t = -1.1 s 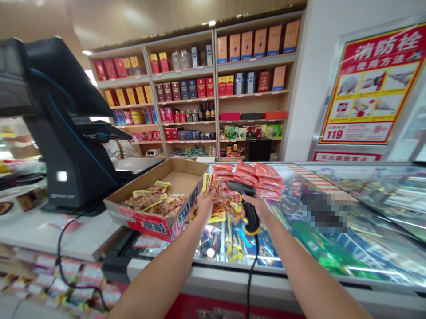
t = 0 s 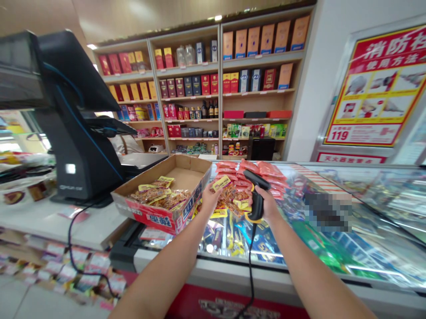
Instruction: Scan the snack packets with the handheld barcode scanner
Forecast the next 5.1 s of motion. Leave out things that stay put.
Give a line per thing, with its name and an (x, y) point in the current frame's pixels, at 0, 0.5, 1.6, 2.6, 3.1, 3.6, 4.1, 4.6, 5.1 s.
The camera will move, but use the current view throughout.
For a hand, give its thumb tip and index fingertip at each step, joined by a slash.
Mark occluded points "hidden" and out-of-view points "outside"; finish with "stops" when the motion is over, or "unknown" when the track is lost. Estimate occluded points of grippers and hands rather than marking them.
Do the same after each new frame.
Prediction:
black and yellow barcode scanner: (257, 195) (257, 194) (236, 204) (242, 211) (288, 205) (290, 209) (260, 209) (241, 209) (237, 209)
yellow-edged snack packet: hidden hidden (159, 178) (197, 184) (235, 188) (249, 200) hidden hidden hidden
yellow-edged snack packet: hidden hidden hidden hidden hidden hidden (164, 184) (161, 184) (176, 177)
left hand: (224, 188)/(218, 184) (208, 178)/(206, 171) (166, 179)/(163, 174) (203, 189)/(200, 182) (250, 190)/(245, 187) (239, 191)/(239, 189) (170, 185)/(169, 183) (161, 196)/(156, 186) (174, 179)/(171, 171)
right hand: (254, 186)/(251, 191) (255, 185)/(249, 188) (226, 198)/(226, 200) (229, 209)/(234, 210) (282, 194)/(280, 199) (285, 199)/(281, 203) (253, 198)/(250, 203) (234, 199)/(232, 205) (229, 200)/(228, 205)

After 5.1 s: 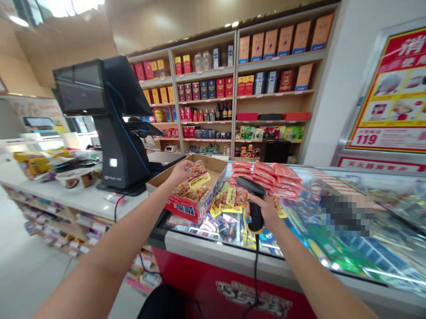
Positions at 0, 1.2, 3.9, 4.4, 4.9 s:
black and yellow barcode scanner: (255, 203) (242, 206) (261, 214) (249, 217) (258, 212)
yellow-edged snack packet: (198, 174) (217, 175) hidden hidden hidden
yellow-edged snack packet: hidden hidden (229, 187) (225, 198) (232, 193)
left hand: (196, 175)/(193, 167) (216, 179)/(213, 178) (227, 195)/(220, 193) (226, 198)/(219, 197) (230, 195)/(224, 194)
right hand: (247, 195)/(246, 199) (232, 200)/(233, 204) (249, 215)/(252, 216) (239, 222)/(243, 224) (247, 213)/(252, 219)

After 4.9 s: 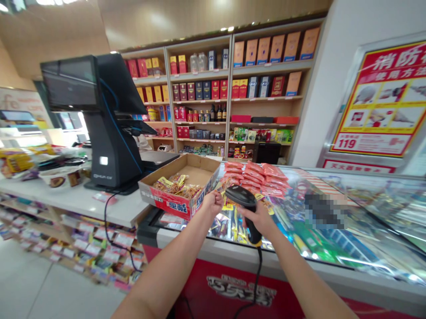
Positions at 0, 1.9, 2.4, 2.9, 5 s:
black and yellow barcode scanner: (247, 208) (246, 196) (248, 198) (250, 197) (288, 202)
yellow-edged snack packet: hidden hidden (181, 172) (207, 163) hidden
right hand: (237, 209)/(241, 215) (243, 188)/(240, 192) (245, 190)/(240, 193) (248, 189)/(242, 192) (284, 190)/(281, 197)

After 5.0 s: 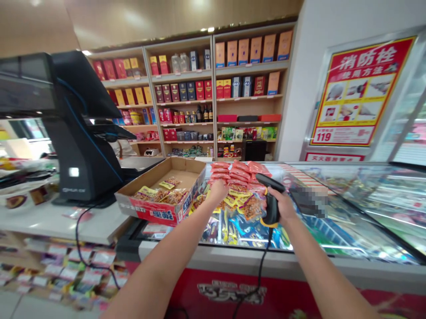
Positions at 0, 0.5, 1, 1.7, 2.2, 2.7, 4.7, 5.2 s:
black and yellow barcode scanner: (271, 198) (241, 193) (233, 197) (237, 193) (232, 198) (231, 200) (238, 193) (237, 193)
yellow-edged snack packet: hidden hidden hidden (212, 179) (211, 187) (211, 188) hidden hidden
yellow-edged snack packet: hidden hidden hidden hidden hidden hidden (187, 161) (212, 183)
right hand: (266, 188)/(264, 194) (236, 184)/(236, 190) (228, 189)/(228, 195) (234, 186)/(232, 190) (227, 192)/(225, 196) (224, 194)/(224, 200) (236, 185)/(229, 187) (234, 185)/(230, 190)

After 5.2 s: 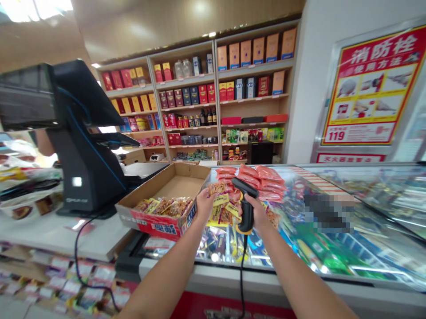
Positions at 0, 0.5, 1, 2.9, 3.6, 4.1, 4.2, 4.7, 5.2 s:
black and yellow barcode scanner: (246, 204) (243, 210) (241, 213) (293, 212) (241, 206) (243, 205) (243, 205) (246, 202) (239, 212)
yellow-edged snack packet: (218, 191) (206, 195) (208, 199) hidden hidden hidden hidden hidden hidden
yellow-edged snack packet: hidden hidden hidden hidden (159, 204) (171, 185) (176, 177) (216, 189) (212, 193)
left hand: (219, 194)/(216, 189) (214, 195)/(211, 199) (218, 199)/(213, 204) (243, 192)/(243, 196) (161, 209)/(162, 203) (171, 181)/(166, 178) (173, 174)/(170, 173) (214, 188)/(211, 185) (214, 193)/(211, 190)
right hand: (243, 195)/(238, 200) (239, 201)/(232, 203) (237, 203)/(227, 207) (287, 198)/(281, 204) (236, 196)/(234, 200) (239, 196)/(236, 200) (240, 196)/(236, 201) (245, 194)/(240, 198) (232, 205)/(231, 210)

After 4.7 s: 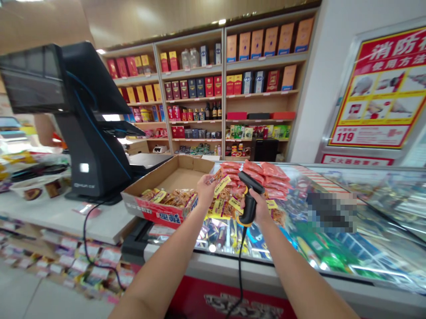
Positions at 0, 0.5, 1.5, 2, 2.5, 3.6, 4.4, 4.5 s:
black and yellow barcode scanner: (250, 197) (243, 206) (254, 195) (252, 195) (252, 196) (245, 203) (242, 206) (242, 206)
yellow-edged snack packet: (220, 183) (216, 186) (226, 191) (226, 196) (226, 196) hidden hidden hidden
yellow-edged snack packet: hidden hidden hidden hidden (153, 192) (221, 188) stops
left hand: (217, 181)/(214, 178) (217, 186)/(215, 183) (222, 188)/(220, 181) (186, 179)/(185, 177) (164, 186)/(158, 184) (218, 188)/(218, 185) stops
right hand: (249, 189)/(244, 192) (236, 198)/(234, 203) (255, 187)/(250, 190) (252, 187)/(248, 192) (251, 187)/(247, 193) (240, 194)/(237, 199) (236, 199)/(234, 205) (236, 199)/(234, 205)

